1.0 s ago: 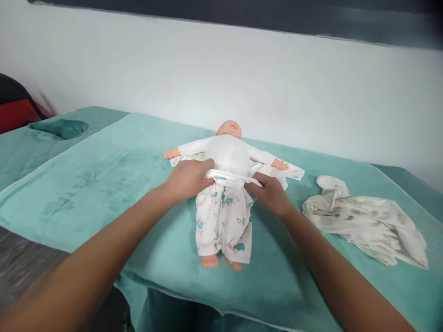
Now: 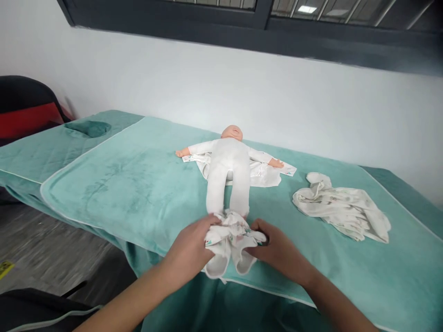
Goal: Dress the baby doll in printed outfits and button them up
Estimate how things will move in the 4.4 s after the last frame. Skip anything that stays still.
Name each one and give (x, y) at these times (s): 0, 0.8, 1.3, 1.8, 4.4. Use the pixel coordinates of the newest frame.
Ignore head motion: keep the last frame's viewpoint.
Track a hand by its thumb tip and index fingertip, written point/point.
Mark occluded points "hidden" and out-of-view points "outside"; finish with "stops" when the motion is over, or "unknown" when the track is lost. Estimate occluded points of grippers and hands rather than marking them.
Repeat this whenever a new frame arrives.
baby doll: (230, 160) (229, 165) (227, 142) (161, 144) (161, 139)
white baby pants with teal print: (230, 242) (186, 200) (186, 200) (186, 200) hidden
cream printed baby button shirt: (346, 210) (346, 210) (346, 210) hidden (323, 200)
left hand: (220, 244)/(224, 224) (215, 169)/(208, 175) unknown
right hand: (245, 248)/(251, 240) (236, 141)/(246, 138) (223, 113)/(228, 123) (169, 119)/(171, 123) (332, 196)/(336, 187)

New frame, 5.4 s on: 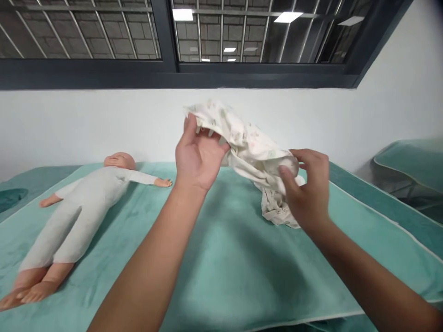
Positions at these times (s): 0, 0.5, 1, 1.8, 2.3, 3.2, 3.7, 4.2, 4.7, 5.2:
cream printed baby button shirt: (246, 148) (166, 97) (117, 233) (211, 251) (208, 250) (205, 215) (208, 213) (205, 213) (197, 221) (211, 214)
right hand: (278, 171)/(283, 160) (177, 206)/(186, 188) (235, 192)/(239, 189) (263, 221)/(252, 213) (278, 204)/(267, 200) (223, 204)/(215, 187) (200, 209)/(197, 199) (199, 237)/(202, 241) (201, 241)/(207, 248) (180, 221)/(181, 217)

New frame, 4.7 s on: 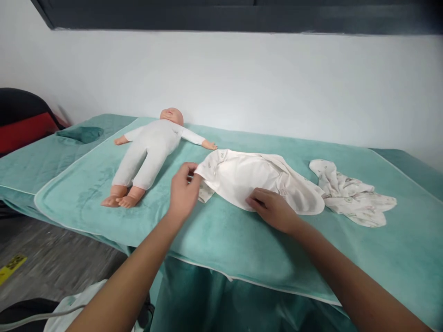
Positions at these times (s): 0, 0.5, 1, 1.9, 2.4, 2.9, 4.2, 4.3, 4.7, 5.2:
cream printed baby button shirt: (253, 180) (257, 180) (255, 180) (251, 180) (250, 185) (242, 181) (243, 175) (243, 174) (246, 181) (246, 181)
left hand: (204, 173)/(206, 173) (193, 178)/(192, 180) (219, 164)/(213, 158) (236, 199)/(235, 196) (226, 164)/(223, 164) (215, 146)/(212, 147) (199, 168)/(198, 161) (200, 164)/(199, 164) (154, 170)/(149, 160) (144, 179)/(134, 179)
right hand: (250, 199)/(254, 207) (230, 178)/(229, 175) (223, 197)/(214, 182) (309, 183)/(310, 183) (315, 161)/(312, 155) (276, 150)/(276, 154) (251, 167)/(247, 161) (251, 169)/(246, 162) (210, 137)/(211, 134) (161, 121)/(163, 127)

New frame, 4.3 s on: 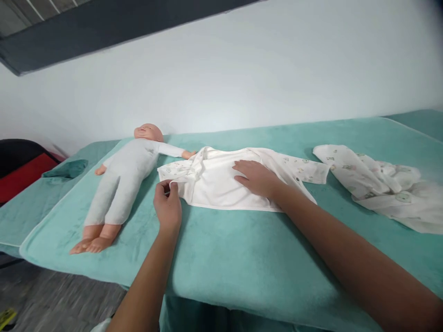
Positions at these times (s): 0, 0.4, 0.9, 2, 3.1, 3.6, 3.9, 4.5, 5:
baby doll: (129, 166) (129, 166) (123, 172) (240, 173) (240, 179) (246, 182) (236, 182) (242, 171) (229, 174)
cream printed baby button shirt: (235, 181) (240, 187) (240, 187) (240, 187) (219, 181) (217, 185) (217, 182) (211, 183) (199, 177)
left hand: (175, 186)/(176, 185) (125, 204)/(119, 193) (119, 215)/(112, 215) (248, 254)/(234, 241) (183, 162)/(186, 162) (182, 160)/(186, 163) (195, 166)/(196, 165) (192, 163)/(195, 165) (203, 138)/(201, 153)
right hand: (238, 178)/(233, 170) (183, 152)/(186, 147) (134, 144)/(139, 149) (258, 140)/(253, 138) (200, 160)/(196, 151) (203, 164)/(206, 160) (207, 155)/(209, 148) (261, 154)/(270, 148) (247, 163)/(254, 147)

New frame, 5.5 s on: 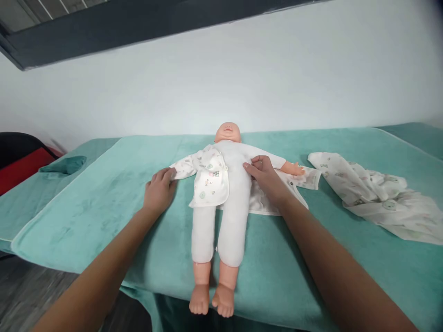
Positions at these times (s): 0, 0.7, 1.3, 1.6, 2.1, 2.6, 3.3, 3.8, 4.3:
baby doll: (225, 180) (225, 180) (225, 180) (225, 180) (225, 180) (215, 174) (209, 174) (215, 179) (215, 179)
cream printed baby button shirt: (213, 177) (211, 183) (201, 174) (207, 171) (211, 167) (254, 193) (258, 186) (236, 165) (221, 170)
left hand: (175, 180)/(176, 170) (219, 154)/(216, 145) (205, 137)/(207, 143) (212, 140)/(212, 146) (216, 192)/(217, 196) (263, 155)/(271, 153) (248, 155)/(251, 148) (229, 136)/(229, 136) (183, 201)/(188, 199)
right hand: (245, 165)/(252, 162) (243, 164)/(253, 174) (244, 165)/(253, 173) (244, 165)/(253, 173) (243, 167)/(253, 174) (243, 179)/(234, 170) (286, 141)/(285, 154) (255, 193)/(235, 172) (251, 174)/(250, 179)

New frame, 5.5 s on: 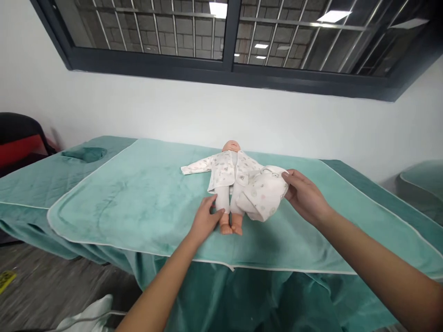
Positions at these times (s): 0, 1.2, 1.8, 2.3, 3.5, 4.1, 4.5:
cream printed footed baby pants: (263, 194) (248, 216) (258, 229) (254, 221) (259, 254) (250, 245) (257, 257)
left hand: (221, 210)/(219, 197) (229, 187)/(232, 191) (266, 203)/(253, 186) (256, 212)/(254, 211) (267, 236)/(262, 228) (248, 204)/(241, 200) (258, 228)/(252, 218)
right hand: (283, 174)/(285, 183) (282, 201)/(274, 198) (271, 188)/(260, 174) (266, 207)/(268, 212) (271, 199)/(254, 203) (262, 250)/(251, 248) (265, 208)/(248, 213)

